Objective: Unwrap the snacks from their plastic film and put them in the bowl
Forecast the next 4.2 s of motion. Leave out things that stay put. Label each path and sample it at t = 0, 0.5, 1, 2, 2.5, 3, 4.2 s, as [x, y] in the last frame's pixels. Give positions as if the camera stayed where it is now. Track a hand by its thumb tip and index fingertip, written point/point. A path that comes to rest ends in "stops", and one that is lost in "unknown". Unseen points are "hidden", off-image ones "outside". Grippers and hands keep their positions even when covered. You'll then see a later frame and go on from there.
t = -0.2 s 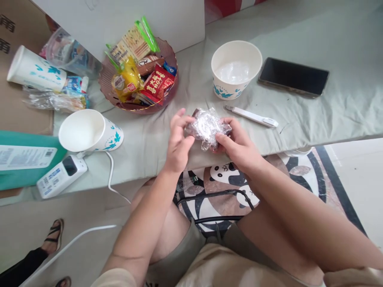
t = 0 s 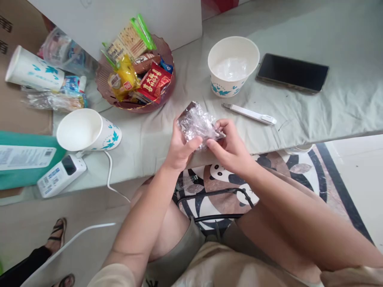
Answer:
dark red snack in clear plastic film: [199, 126] [193, 132] [203, 135] [206, 148] [196, 131] [202, 134] [197, 134]
white utility knife: [250, 114] [248, 115] [258, 127] [254, 122] [230, 129] [214, 109] [214, 109]
left hand: [195, 136]/[186, 112] [195, 134]/[182, 109] [199, 133]/[195, 123] [202, 146]/[204, 136] [187, 130]/[181, 106] [193, 129]/[195, 118] [148, 125]/[143, 125]
right hand: [207, 141]/[210, 133] [246, 119]/[242, 116] [247, 122]/[243, 117] [232, 114]/[241, 127] [228, 129]/[218, 121] [216, 137]/[205, 126] [256, 117]/[244, 116]

